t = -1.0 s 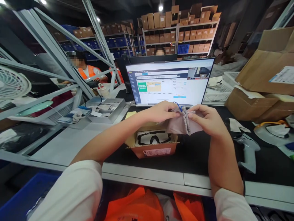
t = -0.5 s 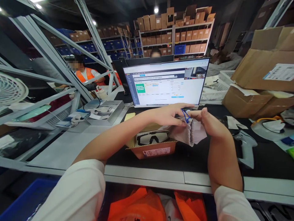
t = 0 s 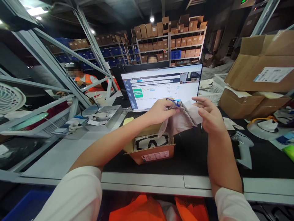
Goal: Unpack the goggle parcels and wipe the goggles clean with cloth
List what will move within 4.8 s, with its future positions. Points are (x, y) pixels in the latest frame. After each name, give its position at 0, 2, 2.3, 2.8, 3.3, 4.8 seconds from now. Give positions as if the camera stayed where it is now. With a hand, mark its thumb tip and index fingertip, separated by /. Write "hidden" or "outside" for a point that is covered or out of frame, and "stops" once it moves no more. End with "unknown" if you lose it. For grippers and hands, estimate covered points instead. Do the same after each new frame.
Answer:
grey drawstring pouch with white cloth: (182, 118) (177, 113) (180, 114) (203, 108) (191, 111) (179, 130)
small brown cardboard box: (152, 149) (152, 149) (152, 149) (151, 141) (141, 137) (138, 159)
silver box sleeve with goggle print: (152, 142) (152, 142) (152, 142) (158, 141) (146, 134) hidden
left hand: (180, 110)/(176, 115) (169, 108)/(169, 108) (178, 111)/(175, 111) (158, 149)/(159, 138) (138, 152)/(144, 138) (129, 156)/(133, 130)
right hand: (198, 109)/(192, 99) (173, 130)/(174, 108) (179, 110)/(181, 107) (202, 102)/(205, 97) (190, 105)/(193, 103) (173, 124)/(172, 119)

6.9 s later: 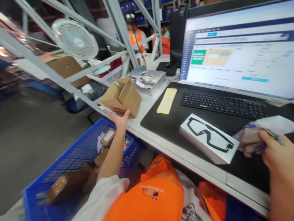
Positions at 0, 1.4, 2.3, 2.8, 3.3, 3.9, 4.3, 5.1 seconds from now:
grey drawstring pouch with white cloth: hidden (234, 172) (227, 159) (225, 157) (223, 151) (207, 150) (211, 153) (220, 161)
silver box sleeve with goggle print: (209, 138) (196, 132) (191, 127) (191, 127) (193, 125) (185, 124) (182, 122) (186, 128)
silver inner box tray: hidden hidden hidden hidden hidden hidden (209, 138) (216, 142)
left hand: (128, 110)/(105, 110) (186, 124)/(189, 109) (179, 106)/(180, 103) (178, 106)/(179, 101) (177, 103)/(184, 109) (179, 106)/(180, 104) (177, 105)/(178, 100) (174, 122)/(182, 105)

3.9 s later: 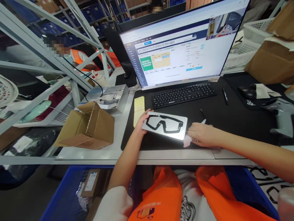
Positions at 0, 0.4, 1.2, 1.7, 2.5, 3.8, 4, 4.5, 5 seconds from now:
grey drawstring pouch with white cloth: (189, 140) (193, 141) (201, 146) (201, 148) (210, 140) (214, 135) (214, 138) (215, 137) (219, 134)
silver box sleeve with goggle print: (164, 125) (161, 125) (166, 128) (166, 133) (149, 132) (120, 132) (116, 135) (115, 132) (121, 128)
silver inner box tray: hidden (186, 129) (192, 131) (191, 133) (186, 129) stops
black zippered goggle case: hidden hidden (191, 129) (191, 130) (185, 126) stops
left hand: (150, 114)/(150, 110) (147, 113)/(147, 108) (152, 132)/(152, 112) (151, 142)/(155, 120) (137, 144)/(136, 126) (122, 143)/(115, 117) (128, 139)/(123, 127) (114, 129)/(105, 132) (119, 132)/(112, 120)
right hand: (190, 138)/(192, 140) (194, 137)/(196, 140) (205, 141)/(201, 142) (203, 144)/(203, 148) (210, 134)/(206, 136) (212, 129)/(207, 130) (213, 130)/(207, 130) (214, 132)/(207, 130) (216, 126)/(212, 120)

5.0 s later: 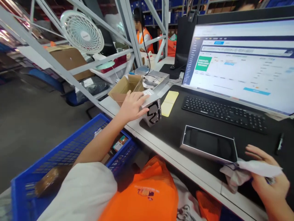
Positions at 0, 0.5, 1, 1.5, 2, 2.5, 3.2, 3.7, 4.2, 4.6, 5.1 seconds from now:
grey drawstring pouch with white cloth: (243, 173) (250, 168) (246, 171) (230, 171) (227, 166) (223, 152) (252, 162) (192, 153) (194, 157) (192, 153) (189, 150)
silver box sleeve with goggle print: (151, 107) (147, 105) (143, 104) stops
silver inner box tray: (209, 145) (209, 145) (209, 145) (210, 142) (212, 139) (212, 124) (212, 120) stops
black zippered goggle case: (209, 143) (209, 143) (207, 144) (193, 131) (183, 116) (177, 146) (189, 135) (180, 138) stops
left hand: (148, 109)/(148, 97) (147, 106)/(142, 98) (229, 158)/(231, 152) (195, 138)/(200, 122) (174, 129)/(167, 109) (167, 153)/(163, 140) (183, 130)/(184, 127) (172, 135)/(175, 131) (170, 137)/(166, 142) (180, 133)/(171, 139) (186, 127)/(176, 132)
right hand: (245, 163)/(244, 153) (253, 160)/(250, 158) (251, 165)/(243, 162) (231, 166)/(228, 167) (229, 160)/(229, 164) (226, 143)/(221, 140) (254, 157)/(243, 153) (190, 150)/(181, 148) (193, 154)/(184, 153) (189, 149)/(179, 146) (183, 145)/(180, 144)

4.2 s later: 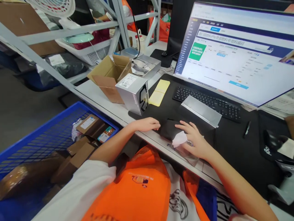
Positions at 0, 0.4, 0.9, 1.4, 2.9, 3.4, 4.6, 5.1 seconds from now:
grey drawstring pouch with white cloth: (184, 144) (181, 142) (179, 138) (172, 133) (169, 132) (179, 130) (206, 147) (207, 150)
black zippered goggle case: (171, 130) (171, 128) (172, 128) (161, 126) (162, 129) (170, 129) (182, 136) (186, 141)
left hand: (161, 127)/(157, 131) (172, 123)/(163, 129) (178, 117)/(168, 122) (161, 118)/(158, 122) (162, 120)/(163, 124) (169, 127)/(160, 129) (177, 137)/(169, 139) (177, 141)/(183, 130)
right hand: (183, 142)/(174, 142) (180, 138)/(170, 136) (174, 134)/(171, 133) (169, 128)/(164, 126) (167, 125)/(166, 119) (182, 126)/(178, 123) (209, 140)/(206, 143) (210, 143)/(206, 141)

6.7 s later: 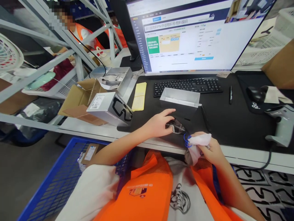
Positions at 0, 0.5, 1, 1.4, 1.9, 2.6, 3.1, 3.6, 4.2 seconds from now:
grey drawstring pouch with white cloth: (196, 146) (193, 150) (195, 148) (195, 144) (196, 140) (201, 140) (196, 122) (197, 119) (205, 119)
black zippered goggle case: (177, 131) (178, 129) (177, 128) (173, 126) stops
clear goggles: (176, 126) (180, 124) (181, 123) (180, 124) (181, 122) (181, 108) (194, 84) (189, 89) (172, 75)
small clear lens insert frame: hidden hidden hidden hidden hidden hidden hidden (187, 100) (192, 112)
left hand: (170, 126)/(174, 122) (175, 123)/(174, 118) (174, 121)/(176, 116) (169, 122)/(174, 119) (171, 120)/(175, 117) (174, 109)/(175, 100) (184, 92)/(179, 81) (180, 94)/(182, 85) (165, 80)/(165, 70)
right hand: (197, 142)/(190, 140) (195, 146)/(188, 143) (197, 145)/(187, 141) (196, 140)/(190, 138) (197, 136)/(200, 147) (203, 135)/(197, 133) (196, 114)/(190, 105) (202, 110)/(194, 104) (205, 113)/(197, 115)

